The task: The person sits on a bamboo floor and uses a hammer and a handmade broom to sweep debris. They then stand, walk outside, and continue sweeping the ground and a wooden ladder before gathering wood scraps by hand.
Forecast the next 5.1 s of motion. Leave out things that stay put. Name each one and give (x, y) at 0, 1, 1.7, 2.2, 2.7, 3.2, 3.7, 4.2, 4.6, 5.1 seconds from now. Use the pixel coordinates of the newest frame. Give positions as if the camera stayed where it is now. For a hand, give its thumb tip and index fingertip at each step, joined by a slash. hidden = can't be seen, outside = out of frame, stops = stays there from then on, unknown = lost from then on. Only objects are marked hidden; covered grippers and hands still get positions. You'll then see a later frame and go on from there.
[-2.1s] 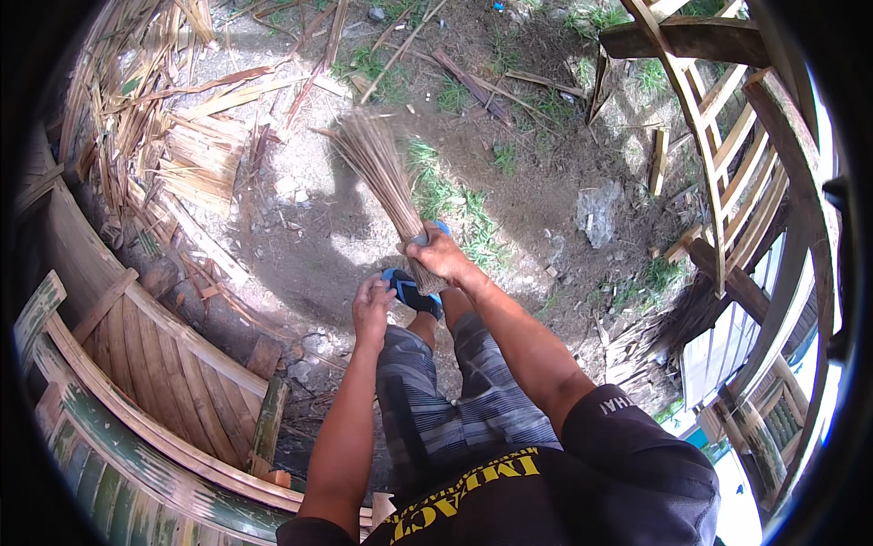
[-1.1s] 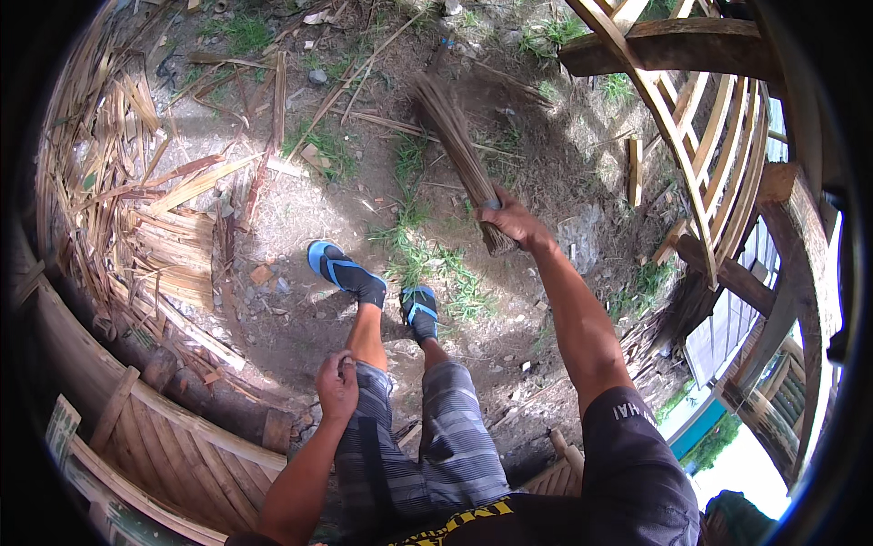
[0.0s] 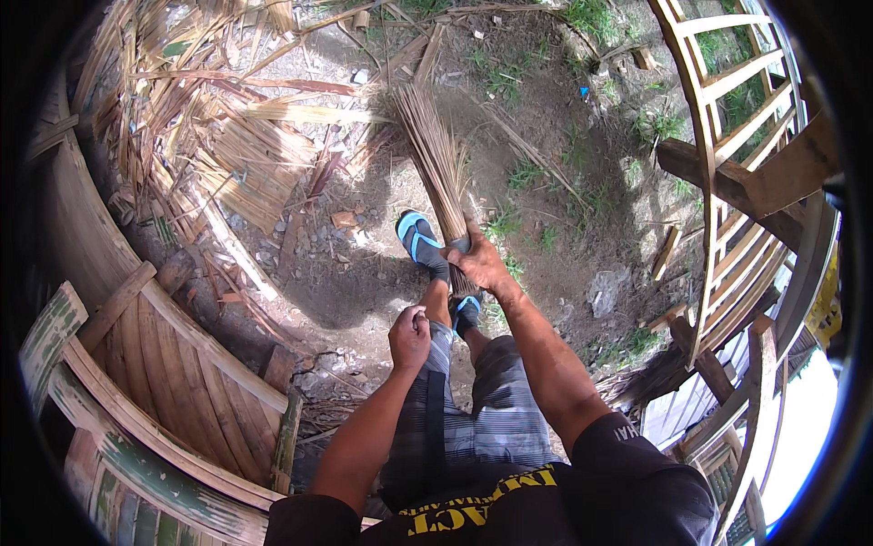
handmade stick broom: (436, 171) (316, 191) (515, 160) (279, 68) (360, 63) outside outside outside (239, 9) outside
left hand: (416, 315)/(419, 306) (376, 292)/(378, 287) (373, 293)/(376, 287) (354, 181)/(361, 180) (379, 180)/(385, 178) (370, 163)/(376, 164) (423, 45)/(424, 54) (308, 85)/(311, 88) (291, 87)/(290, 84) (259, 50)/(263, 51)
right hand: (450, 261)/(465, 224) (378, 274)/(394, 232) (478, 187)/(486, 189) (321, 127)/(342, 88) (384, 118)/(402, 100) (483, 28)/(493, 33) outside outside (228, 42)/(264, 23) outside

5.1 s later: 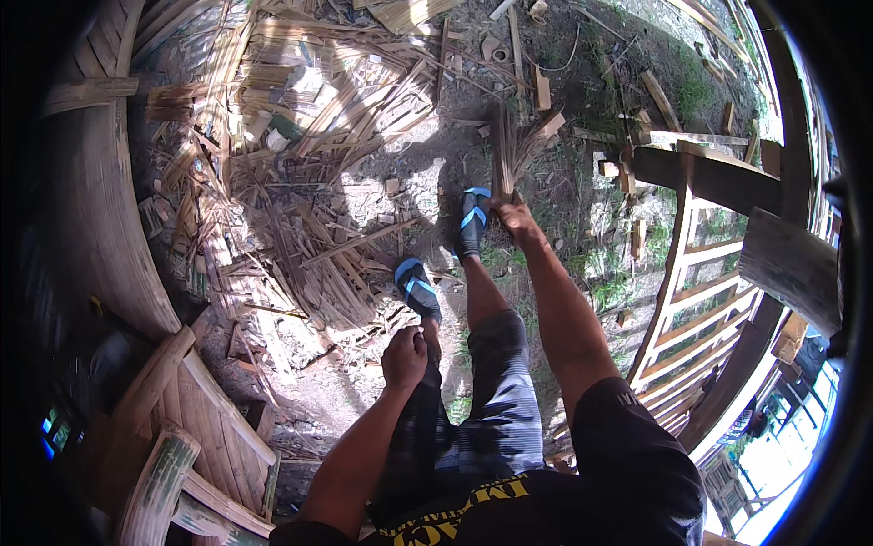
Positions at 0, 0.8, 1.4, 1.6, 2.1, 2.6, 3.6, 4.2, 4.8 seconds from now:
handmade stick broom: (506, 161) (536, 75) (428, 39) (449, 24) (519, 66) (584, 68) outside outside outside
left hand: (420, 335)/(419, 330) (441, 212)/(441, 207) (434, 153)/(430, 153) (427, 126)/(426, 127) (396, 139)/(396, 141) (403, 127)/(406, 127) (385, 111)/(385, 117) (389, 18)/(390, 26) outside
right hand: (488, 199)/(496, 194) (531, 99)/(536, 108) (488, 78)/(479, 69) (481, 74)/(491, 70) (536, 105)/(535, 113) (564, 76)/(574, 94) (465, 0)/outside outside outside

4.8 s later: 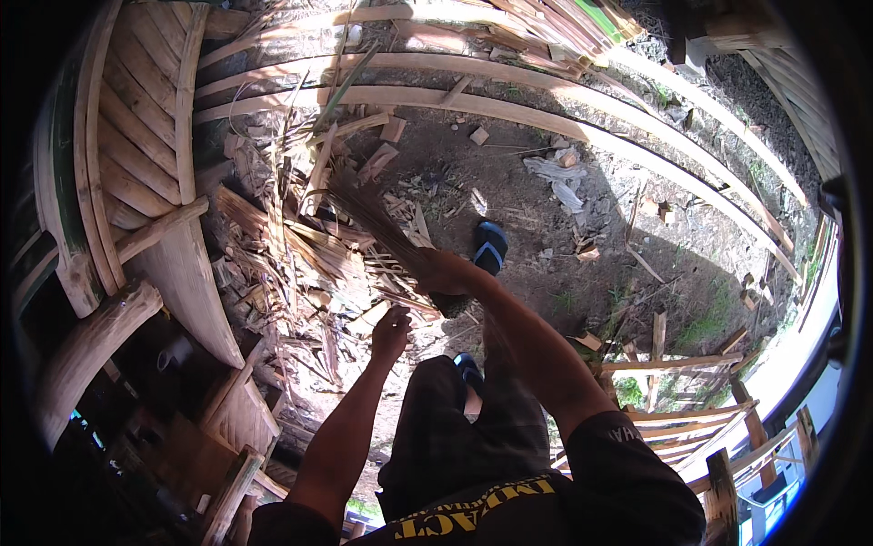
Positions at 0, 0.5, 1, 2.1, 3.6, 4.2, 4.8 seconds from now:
handmade stick broom: (389, 235) (377, 189) (579, 166) outside (522, 19) (513, 34) (501, 33)
flat reddish wood scrap: hidden hidden (409, 20) (409, 20) (391, 33) hidden hidden
left hand: (404, 316)/(407, 308) (388, 316)/(393, 308) (382, 269)/(388, 264) (422, 113)/(424, 113) (436, 58)/(434, 45) (450, 63)/(435, 55) (445, 95)/(440, 85)
right hand: (419, 292)/(423, 251) (373, 257)/(394, 229) (558, 217)/(571, 211) (474, 53)/(501, 37) (500, 64)/(530, 55) (495, 81)/(531, 69) (482, 81)/(502, 84)

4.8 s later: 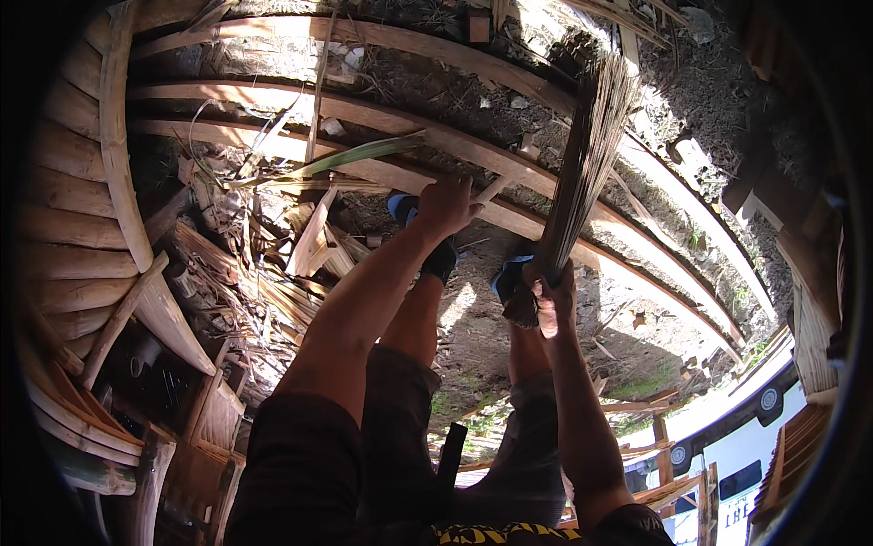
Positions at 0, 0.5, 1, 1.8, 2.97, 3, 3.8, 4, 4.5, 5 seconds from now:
handmade stick broom: (580, 177) (539, 153) (524, 150) (603, 188) hidden outside outside (690, 19) (732, 253) (738, 49)
long green palm leaf strip: (348, 157) (348, 157) (348, 157) (334, 216) hidden hidden hidden hidden hidden hidden
left hand: (468, 200)/(465, 179) (379, 34)/(325, 7) (364, 81)/(334, 66) (315, 271)/(313, 253) (281, 217)/(292, 213) (288, 203)/(298, 200) (348, 54)/(346, 63) outside/(387, 10) (433, 97)/(418, 99) (509, 20)/(478, 29)
right hand: (528, 270)/(547, 252) (486, 267)/(509, 252) (481, 279)/(505, 261) (548, 232)/(561, 229) outside outside outside (677, 114)/(697, 106) (690, 349)/(716, 321) (728, 208)/(739, 173)

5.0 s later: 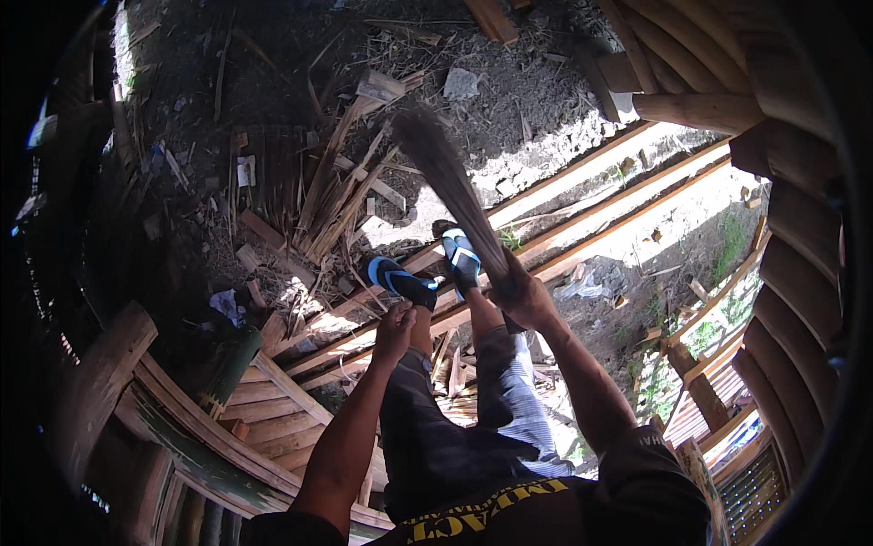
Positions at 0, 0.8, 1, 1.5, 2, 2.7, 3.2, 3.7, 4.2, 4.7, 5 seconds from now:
handmade stick broom: (457, 198) (281, 204) (357, 209) (193, 251) (233, 211) (406, 51) (314, 75) (180, 133) outside outside outside
left hand: (413, 310)/(410, 306) (369, 337)/(372, 331) (359, 331)/(361, 325) (347, 339)/(350, 332) (340, 295)/(345, 289) (347, 233)/(351, 229) (318, 221)/(323, 218) (260, 196)/(265, 193) (255, 179)/(263, 181) (206, 4)/(216, 8) (201, 7)/(208, 12)
right hand: (495, 296)/(509, 249) (318, 246)/(325, 223) (356, 267)/(370, 251) (207, 278)/(212, 263) (270, 230)/(273, 198) (418, 85)/(429, 68) (328, 126)/(347, 103) (199, 133)/(211, 107) outside outside outside

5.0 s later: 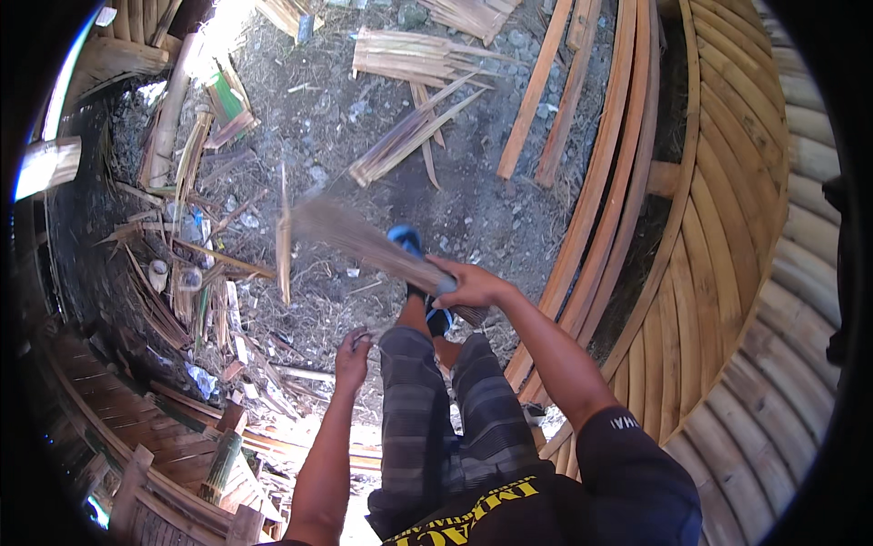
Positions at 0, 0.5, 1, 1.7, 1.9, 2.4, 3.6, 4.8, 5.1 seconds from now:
handmade stick broom: (382, 253) (311, 157) (545, 2) outside outside (297, 59) (255, 40) (222, 106) (229, 148)
wide jagged palm thatch piece: (471, 16) (471, 16) (471, 16) outside (356, 6) (264, 95) (238, 168) (215, 251) (227, 248)
narrow pale palm thatch piece: (413, 57) (305, 50) (292, 94) (292, 94) (292, 94) (292, 94) (292, 94) (292, 94) hidden
left hand: (366, 337)/(365, 329) (350, 201)/(349, 203) (361, 136)/(362, 142) (448, 25)/(442, 37) (438, 39)/(433, 52) (425, 69)/(425, 79) (401, 48)/(406, 55) (424, 163)/(420, 166) (409, 184)/(408, 187)
right hand: (441, 306)/(432, 256) (369, 177)/(352, 154) (539, 14)/(538, 26) outside outside (377, 25)/(363, 34) outside (249, 107)/(256, 97) (259, 114)/(268, 103)

